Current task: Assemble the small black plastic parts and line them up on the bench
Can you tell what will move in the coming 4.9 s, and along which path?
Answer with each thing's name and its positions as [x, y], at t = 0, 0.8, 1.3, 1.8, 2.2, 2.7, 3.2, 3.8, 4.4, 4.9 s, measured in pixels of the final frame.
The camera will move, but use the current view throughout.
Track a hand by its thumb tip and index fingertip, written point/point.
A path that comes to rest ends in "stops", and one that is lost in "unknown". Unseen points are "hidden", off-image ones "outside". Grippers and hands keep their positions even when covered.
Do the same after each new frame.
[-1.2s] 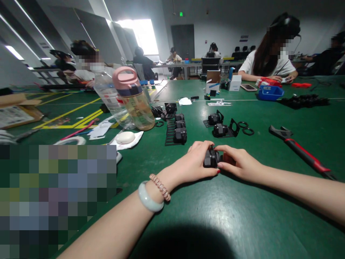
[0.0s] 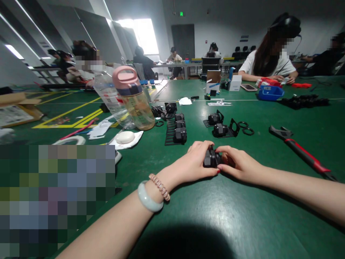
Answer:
black plastic connector with bracket and ring nut: [211, 158] [211, 159] [211, 158] [211, 158] [211, 159] [211, 159] [211, 158] [212, 159] [211, 162] [214, 166]
left hand: [218, 173]/[216, 147] [218, 173]/[217, 148] [219, 173]/[216, 147] [219, 173]/[217, 147] [218, 173]/[217, 147] [218, 173]/[217, 147] [219, 173]/[216, 147] [219, 174]/[216, 148] [219, 179]/[215, 151] [218, 184]/[223, 153]
right hand: [220, 169]/[215, 154] [220, 167]/[215, 150] [220, 169]/[215, 155] [220, 168]/[215, 154] [219, 166]/[213, 153] [219, 166]/[213, 152] [219, 163]/[213, 153] [219, 170]/[213, 152] [220, 171]/[214, 157] [222, 175]/[219, 165]

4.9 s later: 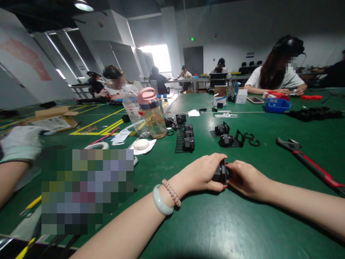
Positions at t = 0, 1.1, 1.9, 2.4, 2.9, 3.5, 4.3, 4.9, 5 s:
black plastic connector with bracket and ring nut: [222, 173] [227, 176] [227, 174] [220, 163] [223, 166] stops
left hand: [225, 189]/[230, 160] [238, 196]/[233, 161] [231, 190]/[232, 159] [229, 179]/[226, 152] [236, 180]/[228, 153] [237, 179]/[230, 155] [235, 180]/[226, 153] stops
right hand: [229, 182]/[226, 172] [235, 186]/[225, 168] [232, 184]/[224, 164] [234, 185]/[233, 161] [239, 192]/[229, 167] [238, 188]/[228, 164] [236, 180]/[226, 161] stops

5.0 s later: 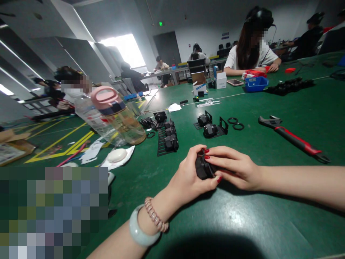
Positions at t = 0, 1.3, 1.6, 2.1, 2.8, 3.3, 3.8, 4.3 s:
left hand: [220, 180]/[207, 150] [216, 179]/[209, 153] [216, 178]/[209, 154] [213, 178]/[208, 153] stops
right hand: [220, 177]/[207, 162] [217, 176]/[205, 163] [216, 175]/[205, 163] [214, 174]/[203, 162] [210, 167]/[199, 146] [211, 166]/[208, 149] [211, 168]/[207, 148] [214, 175]/[208, 160]

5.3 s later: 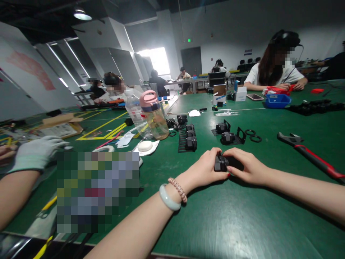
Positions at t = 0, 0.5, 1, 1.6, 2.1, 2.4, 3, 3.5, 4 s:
right hand: [229, 170]/[223, 158] [227, 164]/[222, 160] [228, 164]/[224, 156] [233, 159]/[231, 162] [233, 157]/[232, 160] [233, 156]/[231, 159] [231, 172]/[225, 160] stops

